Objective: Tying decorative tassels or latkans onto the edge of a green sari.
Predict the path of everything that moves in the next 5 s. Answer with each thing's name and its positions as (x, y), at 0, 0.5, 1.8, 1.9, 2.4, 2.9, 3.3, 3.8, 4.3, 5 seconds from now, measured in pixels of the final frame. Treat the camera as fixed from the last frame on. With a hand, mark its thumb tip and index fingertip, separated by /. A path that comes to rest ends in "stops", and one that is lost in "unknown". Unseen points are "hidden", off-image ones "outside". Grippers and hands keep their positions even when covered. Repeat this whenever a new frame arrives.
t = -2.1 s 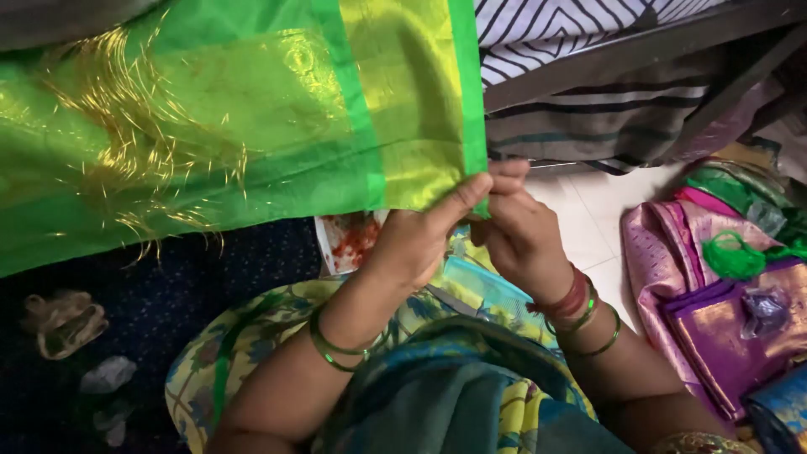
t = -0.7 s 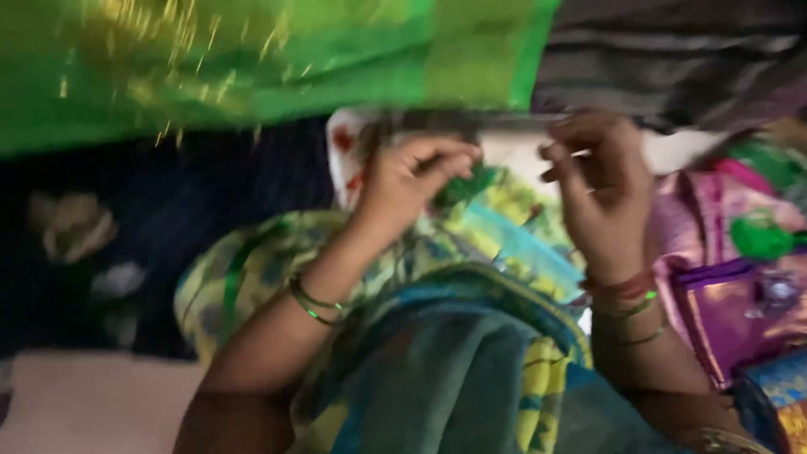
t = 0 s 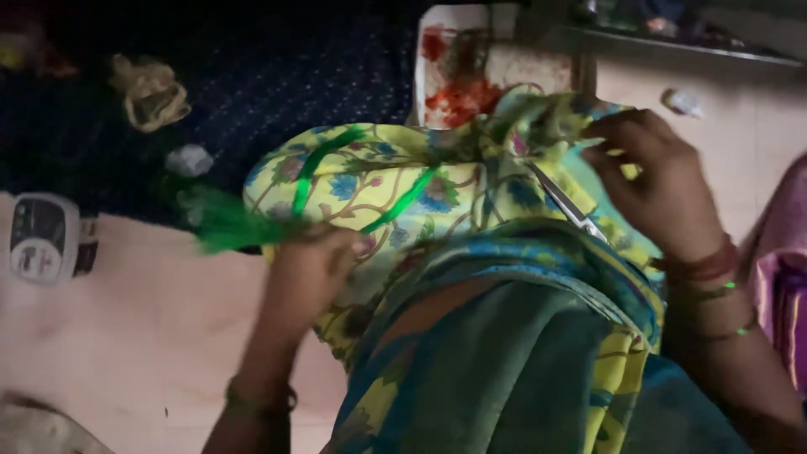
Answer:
red thread tassel bunch: hidden hidden hidden hidden hidden outside outside outside (668, 240) (653, 234)
light blue comb: (593, 183) (593, 183) (593, 183) (593, 183) (593, 183) (593, 183) (593, 183) (598, 272) (732, 234) (776, 226)
green thread bunch: (246, 224) (393, 170) stops
left hand: (351, 252)/(359, 239) (447, 248)/(440, 240) (578, 196)/(581, 189) (581, 200)/(585, 191) (576, 203)/(577, 193) outside outside outside (591, 239)/(584, 243) (555, 223)/(549, 228)
right hand: (583, 156)/(587, 135) outside (688, 395)/(677, 379) (696, 384)/(683, 371) (700, 345)/(713, 345) outside (764, 252)/(778, 240) (685, 317)/(702, 301) (751, 283)/(766, 287) (746, 285)/(769, 286)

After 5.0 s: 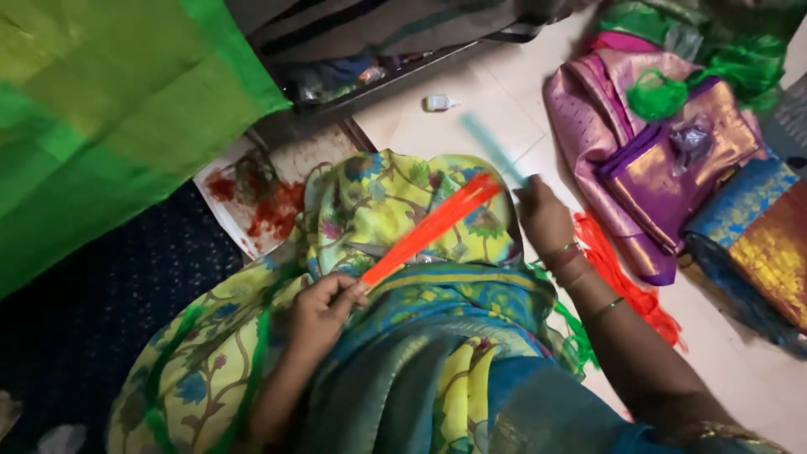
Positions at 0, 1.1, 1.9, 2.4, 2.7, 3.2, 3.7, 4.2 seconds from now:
green sari with gold border: (113, 120) (113, 120) (113, 120) (113, 120) (113, 120) (113, 120) (71, 145) (74, 149)
red thread tassel bunch: (429, 231) (437, 238) (417, 248) (166, 247) (290, 200) (527, 110) hidden hidden
light blue comb: (494, 151) (507, 148) (466, 179) (432, 275) stops
left hand: (360, 287)/(362, 292) (378, 304)/(380, 304) (350, 304)/(351, 306) (291, 276)/(294, 268) (374, 281)/(365, 268) (329, 231)/(329, 228) (324, 181)/(316, 159) (309, 199)/(312, 180)
right hand: (515, 204)/(526, 193) (522, 195)/(530, 192) (504, 221)/(509, 205) (484, 236)/(486, 222) (388, 280)/(372, 264) (608, 9)/outside (377, 168)/(347, 159) (373, 174)/(344, 170)

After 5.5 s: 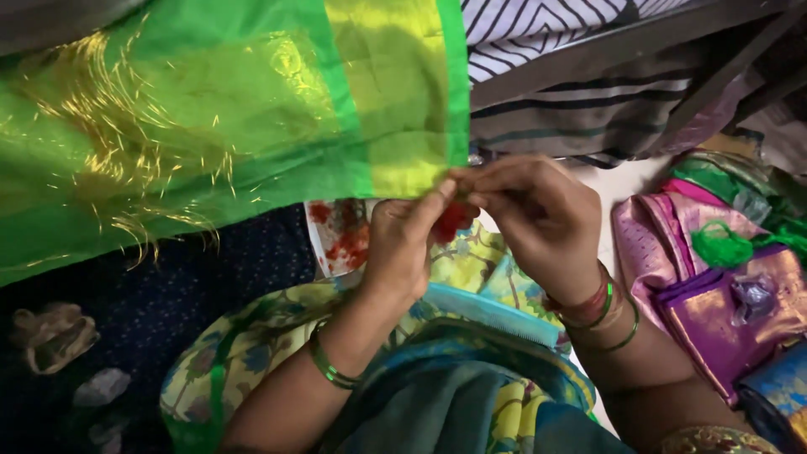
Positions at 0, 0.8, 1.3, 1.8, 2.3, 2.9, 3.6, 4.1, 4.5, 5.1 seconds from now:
green sari with gold border: (233, 120) (239, 116) (238, 118) (240, 129) (223, 108) (232, 137) (243, 128) (230, 112) (227, 115) (222, 126)
red thread tassel bunch: (451, 221) (473, 179) (564, 118) (638, 225) (448, 235) (447, 230) (438, 206) (438, 203) (430, 234) (452, 187)
light blue comb: (492, 313) (492, 313) (492, 313) (492, 313) (492, 313) (492, 313) (496, 241) (491, 238) (503, 190) (496, 285)
left hand: (444, 191)/(462, 190) (450, 174)/(465, 168) (448, 180)/(463, 176) (452, 219)/(462, 205) (453, 196)/(469, 198) (454, 183)/(447, 174) (446, 170)/(456, 178) (445, 171)/(452, 181) (448, 177)/(454, 186) (454, 195)/(465, 196)
right hand: (479, 194)/(484, 183) (568, 95)/(587, 75) unknown

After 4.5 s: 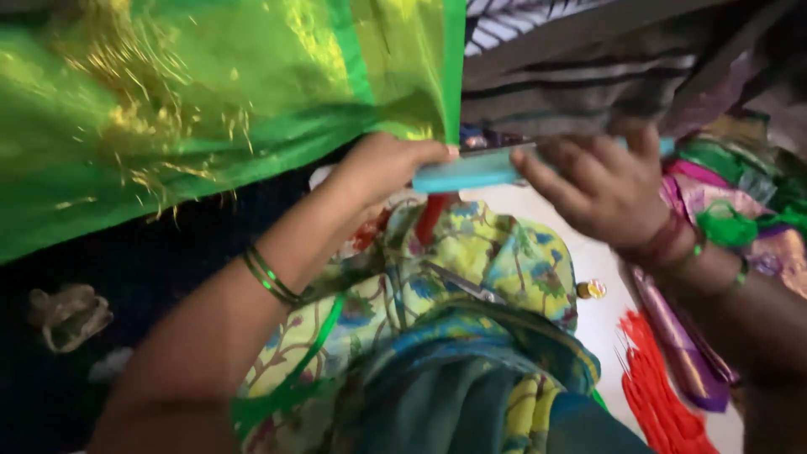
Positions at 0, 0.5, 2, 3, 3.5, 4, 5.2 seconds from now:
green sari with gold border: (221, 101) (216, 109) (206, 121) (189, 133) (217, 121) stops
red thread tassel bunch: (431, 214) (452, 166) (453, 229) (468, 195) (476, 177) (470, 178) (437, 239)
light blue comb: (504, 166) (497, 268) hidden (508, 285) stops
left hand: (448, 155)/(454, 165) (454, 174)/(465, 176) (468, 174)/(478, 174) (451, 163)/(455, 164) (461, 164)/(473, 166) (454, 163)/(466, 162) (455, 174)/(467, 180)
right hand: (527, 194)/(512, 174) (526, 286)/(517, 258) (480, 182)/(459, 193) (375, 190)/(372, 176) (494, 212)/(495, 206) (478, 205)/(470, 206) (468, 251)/(445, 199)

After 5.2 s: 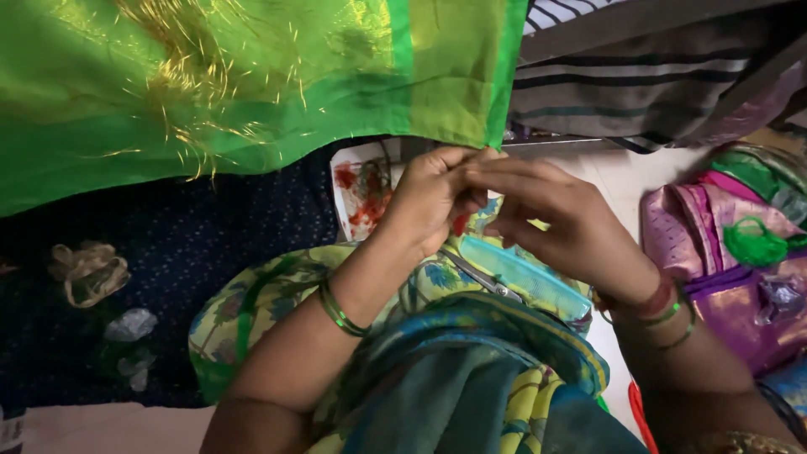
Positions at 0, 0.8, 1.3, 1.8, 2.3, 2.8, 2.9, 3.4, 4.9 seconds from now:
green sari with gold border: (252, 88) (244, 79) (245, 80) (253, 77) (258, 74) (245, 72) (249, 75) (252, 68) (263, 72)
red thread tassel bunch: (460, 222) (457, 202) (449, 214) (455, 207) (461, 200) (465, 160) hidden hidden (464, 189)
thin gold thread strand: hidden (480, 195) hidden hidden hidden (479, 168) hidden hidden (503, 139)
left hand: (486, 158)/(497, 165) (475, 152)/(482, 161) (481, 171)/(473, 186) (452, 156)/(461, 143) (473, 165)/(476, 165) (460, 166)/(462, 166) (457, 168)/(459, 162) (469, 160)/(467, 157) (471, 157)/(472, 153)
right hand: (493, 235)/(476, 179) (505, 221)/(496, 208) (511, 151)/(484, 143) (472, 128)/(468, 121) (496, 164)/(500, 131) (526, 183)/(491, 174) (497, 177)/(457, 159) (488, 133)/(486, 116) (525, 155)/(525, 144)

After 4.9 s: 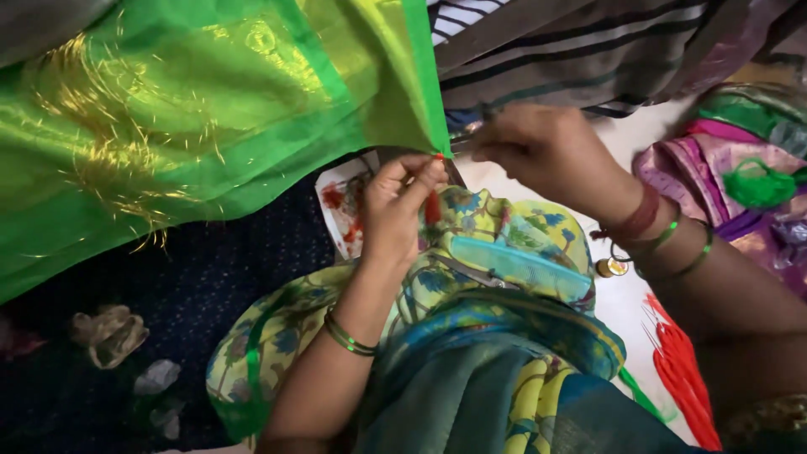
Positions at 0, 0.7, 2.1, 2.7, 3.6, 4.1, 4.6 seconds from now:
green sari with gold border: (214, 126) (210, 132) (200, 134) (202, 139) stops
thin gold thread strand: (459, 145) hidden (435, 165) (429, 169) (418, 162) (422, 162) (431, 162)
left hand: (435, 167)/(435, 163) (420, 167)/(417, 158) (433, 182)/(423, 180) (436, 180)/(427, 174) (401, 161)/(400, 161) (406, 172)/(407, 156) (421, 170)/(418, 169)
right hand: (481, 158)/(478, 147) (425, 156)/(421, 140) (444, 155)/(442, 161) (442, 161)/(441, 165) stops

